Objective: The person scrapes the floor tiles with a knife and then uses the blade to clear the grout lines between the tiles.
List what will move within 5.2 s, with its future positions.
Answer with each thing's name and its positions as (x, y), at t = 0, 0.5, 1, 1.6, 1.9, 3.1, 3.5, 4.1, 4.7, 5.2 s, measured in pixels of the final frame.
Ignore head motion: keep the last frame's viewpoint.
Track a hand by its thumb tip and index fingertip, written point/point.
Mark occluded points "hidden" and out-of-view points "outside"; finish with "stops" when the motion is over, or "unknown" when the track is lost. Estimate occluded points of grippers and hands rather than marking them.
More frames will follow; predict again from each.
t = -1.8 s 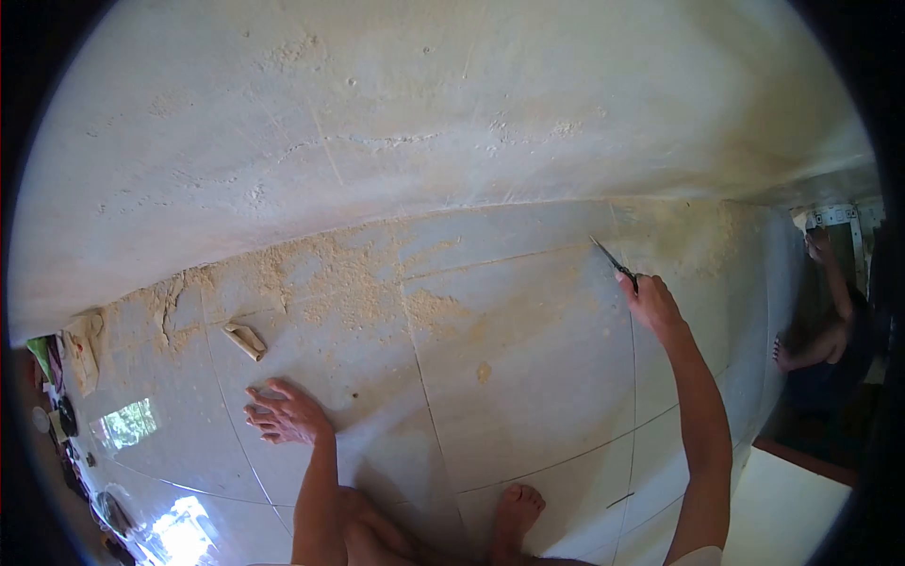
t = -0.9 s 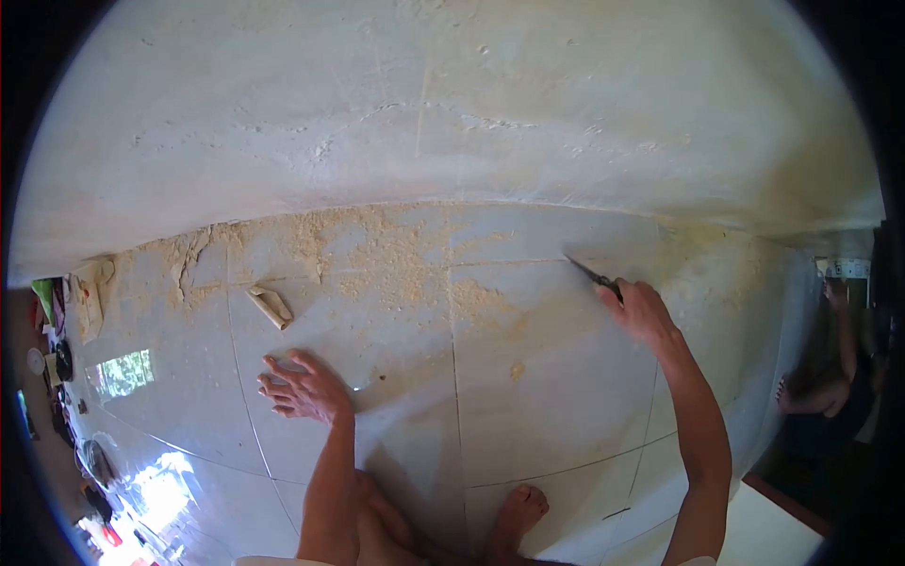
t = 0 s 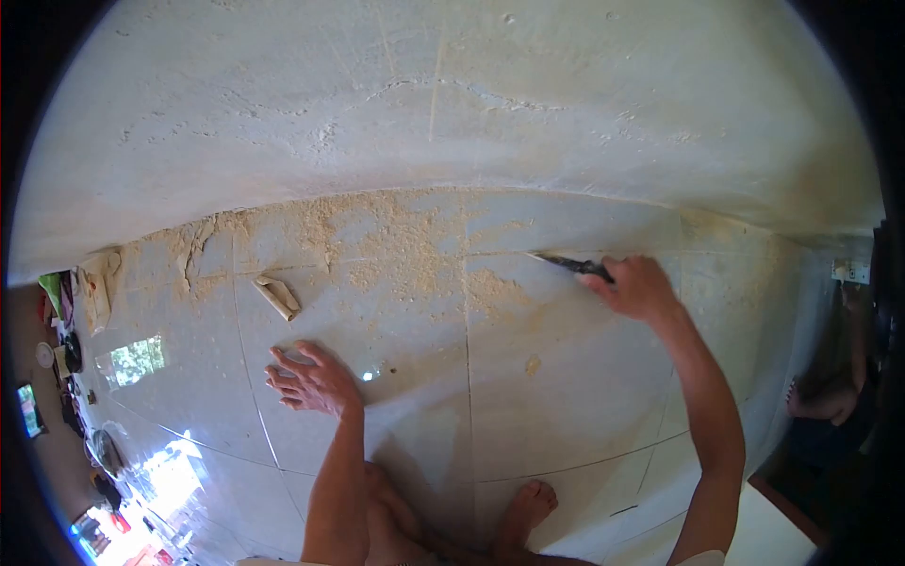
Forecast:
black-handled knife: (583, 266) (610, 260) (620, 266) (557, 261) (556, 259) (548, 210) (537, 206) (625, 235) (679, 238) (722, 250)
right hand: (588, 278)/(617, 276) (608, 272)/(637, 278) (621, 276)/(652, 287) (565, 273)/(598, 274) (557, 272)/(590, 272) (540, 231)/(576, 241) (539, 218)/(573, 226) (629, 247)/(645, 252) (673, 263)/(683, 240) (724, 258)/(719, 256)

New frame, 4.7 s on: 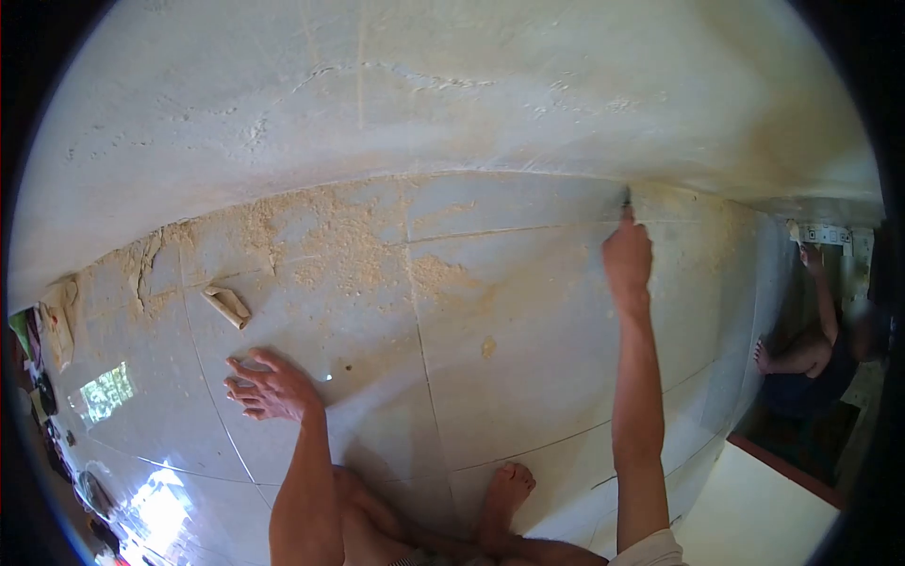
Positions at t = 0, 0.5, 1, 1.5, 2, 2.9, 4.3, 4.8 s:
black-handled knife: (626, 208) (673, 218) (612, 209) (667, 230) (634, 276) (634, 289) (651, 259) (644, 224)
right hand: (622, 233)/(631, 210) (675, 225)/(670, 224) (615, 224)/(609, 228) (670, 245)/(673, 228) (655, 294)/(654, 285) (642, 307)/(643, 296) (643, 279)/(645, 268) (656, 241)/(653, 239)

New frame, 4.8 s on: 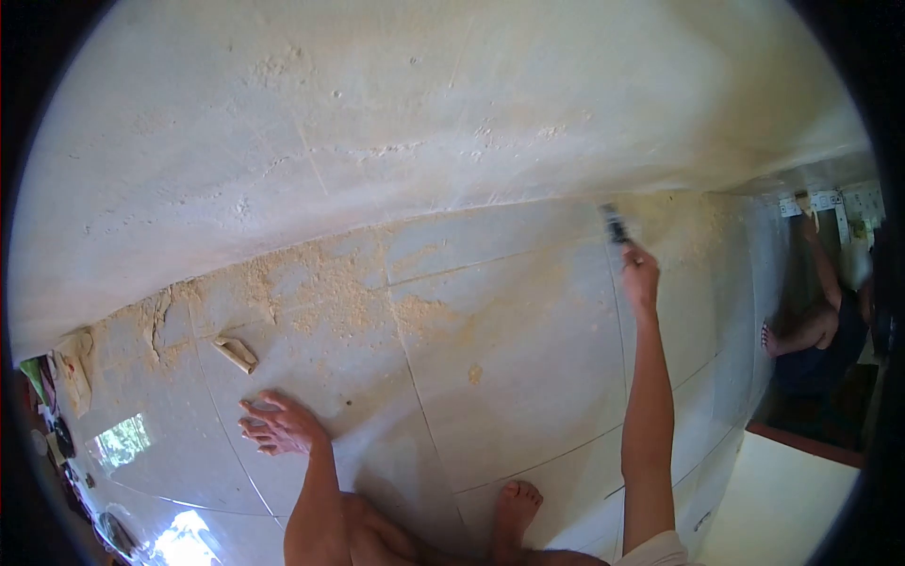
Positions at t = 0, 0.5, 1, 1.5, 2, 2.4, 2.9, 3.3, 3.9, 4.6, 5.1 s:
black-handled knife: (618, 233) (624, 232) (625, 232) (621, 237) (644, 231) (628, 233) (639, 234) (654, 236) (663, 233) (641, 238) (659, 231)
right hand: (631, 248)/(629, 247) (633, 244)/(629, 243) (627, 245)/(622, 247) (629, 248)/(621, 252) (650, 242)/(644, 241) (636, 248)/(636, 243) (650, 246)/(651, 240) (657, 244)/(654, 242) (665, 244)/(667, 238) (654, 249)/(654, 241) (660, 240)/(659, 236)

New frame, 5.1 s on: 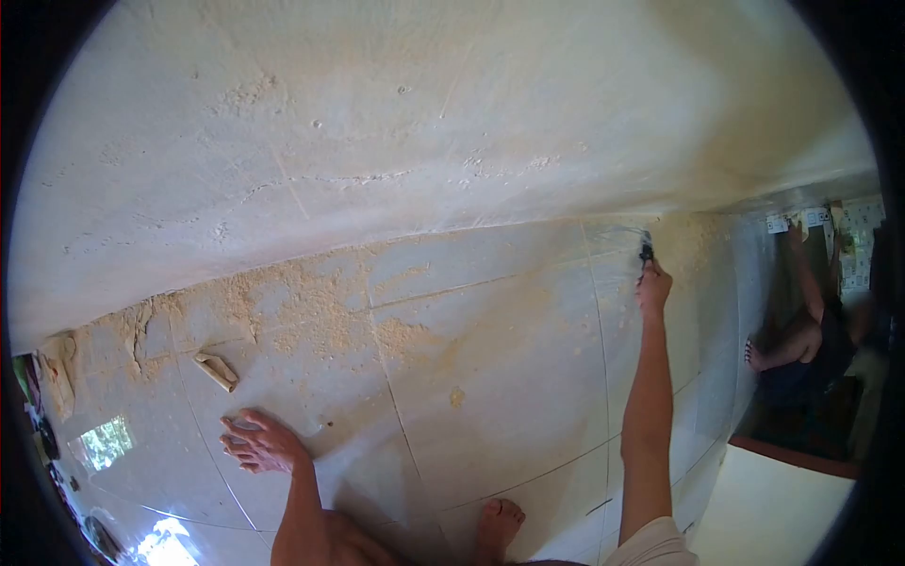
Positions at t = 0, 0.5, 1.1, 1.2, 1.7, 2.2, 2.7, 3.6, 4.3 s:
black-handled knife: (646, 253) (623, 258) (583, 274) (567, 272) (484, 291) (510, 343) (590, 370) (589, 381) (585, 370)
right hand: (646, 262)/(645, 257) (626, 271)/(627, 261) (579, 294)/(583, 274) (561, 290)/(564, 275) (498, 313)/(503, 290) (528, 368)/(534, 343) (580, 394)/(588, 374) (591, 402)/(598, 384) (594, 390)/(602, 371)

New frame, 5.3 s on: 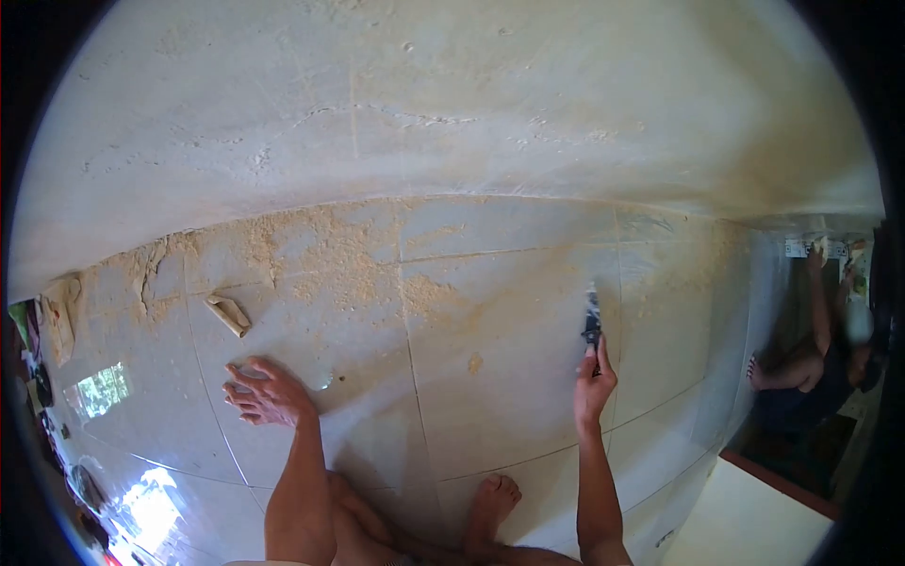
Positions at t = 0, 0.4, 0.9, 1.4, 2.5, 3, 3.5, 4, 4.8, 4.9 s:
black-handled knife: (593, 327) (496, 335) (446, 346) (506, 280) (425, 315) (368, 337) (368, 284) (393, 315) (496, 312) (504, 328)
right hand: (579, 356)/(589, 335) (521, 356)/(526, 329) (476, 371)/(469, 344) (508, 318)/(513, 289) (455, 336)/(433, 321) (397, 338)/(378, 323) (403, 295)/(381, 281) (422, 311)/(404, 298) (514, 325)/(511, 297) (521, 341)/(519, 313)

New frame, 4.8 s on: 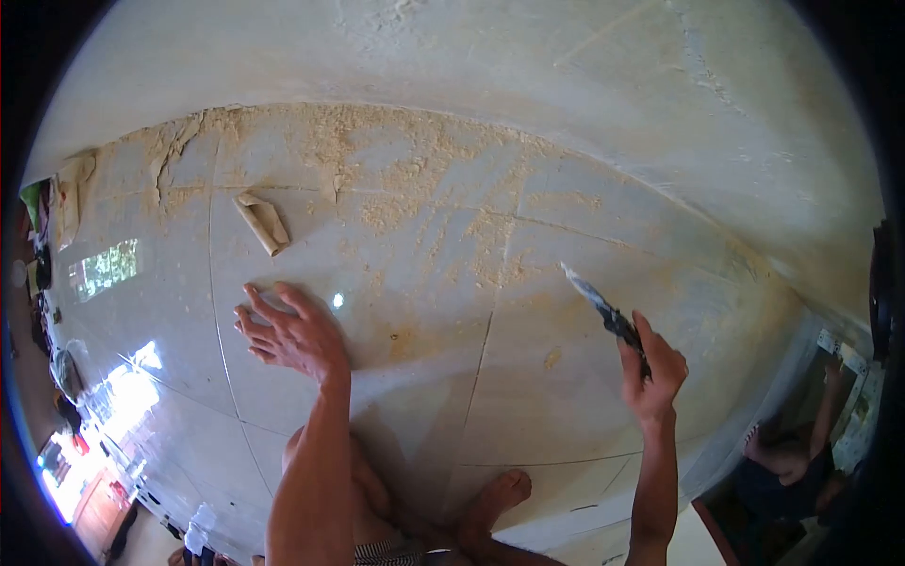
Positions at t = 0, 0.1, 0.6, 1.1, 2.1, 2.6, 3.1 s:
black-handled knife: (614, 320) (612, 339) (522, 362) (562, 330) (486, 366) (490, 324) (647, 296)
right hand: (626, 341)/(638, 311) (623, 359)/(636, 330) (560, 368)/(556, 345) (593, 346)/(588, 315) (481, 399)/(476, 396) (481, 363)/(475, 359) (649, 336)/(654, 312)

